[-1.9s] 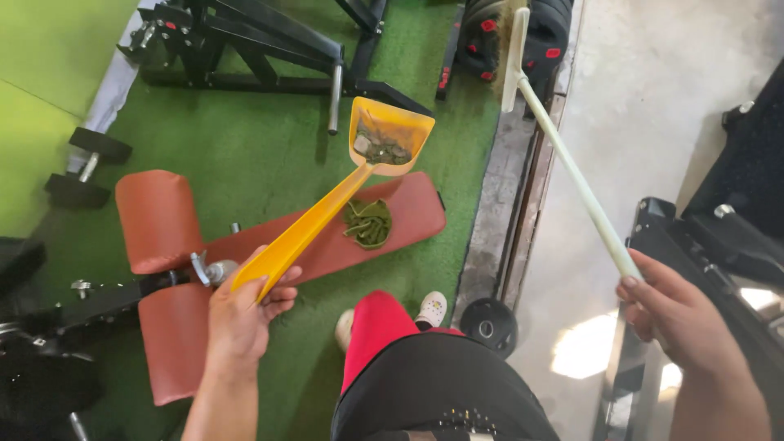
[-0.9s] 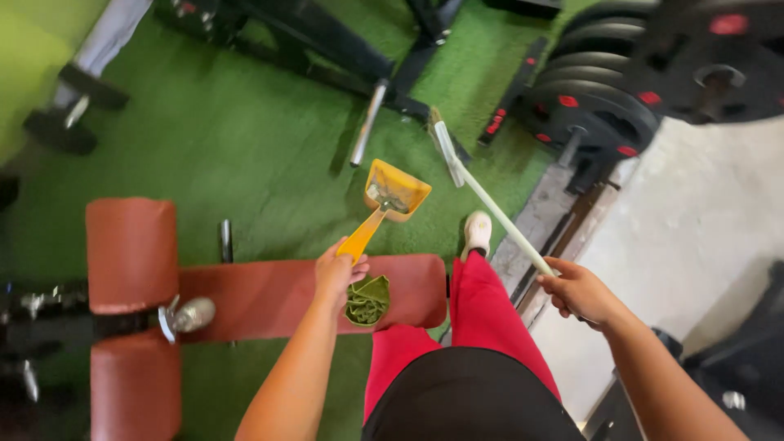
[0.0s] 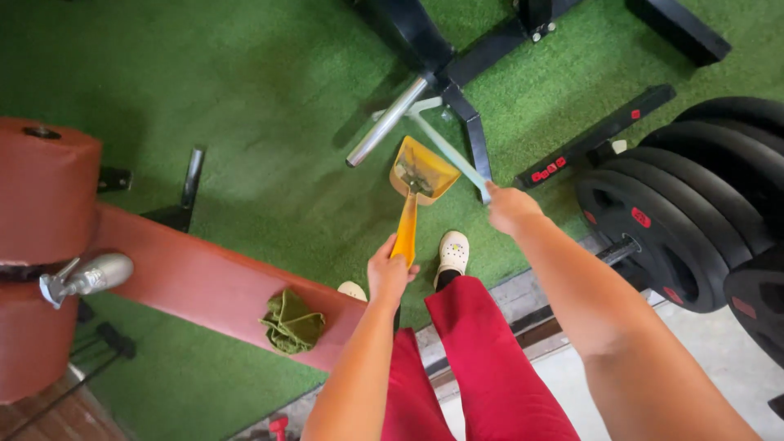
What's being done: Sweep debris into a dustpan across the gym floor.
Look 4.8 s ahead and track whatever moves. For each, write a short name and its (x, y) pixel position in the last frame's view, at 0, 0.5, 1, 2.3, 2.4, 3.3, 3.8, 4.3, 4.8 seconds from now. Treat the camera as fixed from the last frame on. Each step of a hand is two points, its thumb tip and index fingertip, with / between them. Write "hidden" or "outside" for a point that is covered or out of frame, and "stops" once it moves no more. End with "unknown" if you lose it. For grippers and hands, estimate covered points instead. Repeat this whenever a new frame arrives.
yellow long-handled dustpan: (416, 186) (426, 178) (427, 183) (426, 197) (428, 195) (429, 188) (407, 201) (268, 202) (201, 149)
pale green broom: (439, 141) (448, 138) (454, 157) (454, 205) (468, 203) (453, 192) (440, 215) (299, 217) (341, 57)
left hand: (399, 256)/(396, 233) (409, 223)/(404, 204) (414, 227)/(413, 207) (412, 248)/(405, 226) (413, 246)/(407, 226) (409, 240)/(407, 220) (367, 262)/(366, 241) (262, 286)/(253, 267) (203, 220)/(201, 203)
right hand: (495, 208)/(489, 182) (497, 207)/(495, 184) (496, 228)/(494, 204) (476, 293)/(482, 271) (475, 286)/(474, 273) (487, 297)/(486, 271) (506, 298)/(505, 270) (411, 266)/(399, 238) (393, 103)/(405, 103)

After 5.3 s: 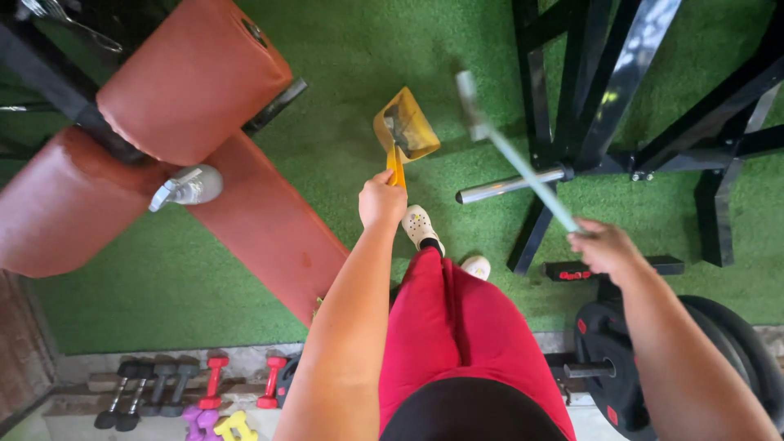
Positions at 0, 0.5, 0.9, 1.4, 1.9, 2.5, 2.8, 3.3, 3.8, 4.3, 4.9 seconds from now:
yellow long-handled dustpan: (401, 137) (393, 137) (364, 116) (369, 89) (369, 79) outside outside outside outside outside outside
pale green broom: (512, 157) (436, 157) (517, 72) (450, 82) (446, 58) outside outside outside outside outside outside
left hand: (394, 184)/(390, 170) (367, 190)/(369, 173) (339, 183)/(338, 165) (351, 134)/(350, 120) (346, 134)/(346, 121) (327, 67)/(317, 53) outside outside outside outside outside
right hand: (571, 239)/(574, 218) (487, 232)/(491, 210) (554, 141)/(559, 129) (542, 145)/(537, 124) (510, 101)/(503, 90) (551, 35)/(556, 19) outside outside outside outside outside

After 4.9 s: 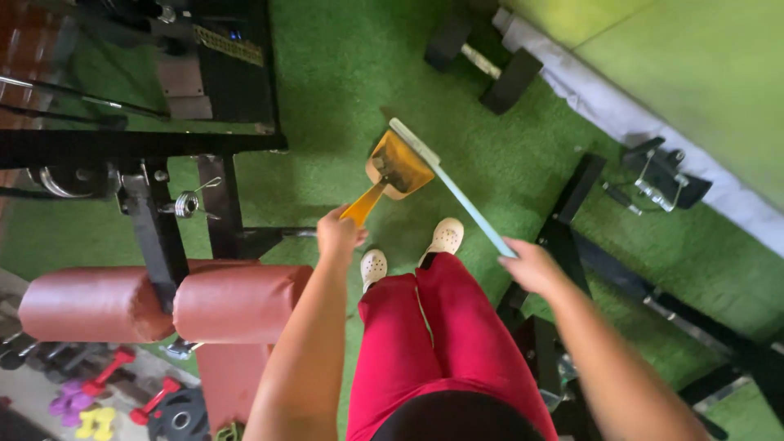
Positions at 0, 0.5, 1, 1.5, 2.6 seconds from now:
yellow long-handled dustpan: (390, 175) (329, 148) (293, 116) (291, 107) outside
pale green broom: (450, 185) (414, 64) (360, 99) outside outside
left hand: (348, 222)/(350, 203) (296, 217)/(293, 196) (295, 157)/(290, 145) (292, 161)/(288, 150) outside
right hand: (501, 261)/(501, 240) (492, 142)/(493, 113) (418, 131)/(416, 110) (444, 36)/(444, 14) outside

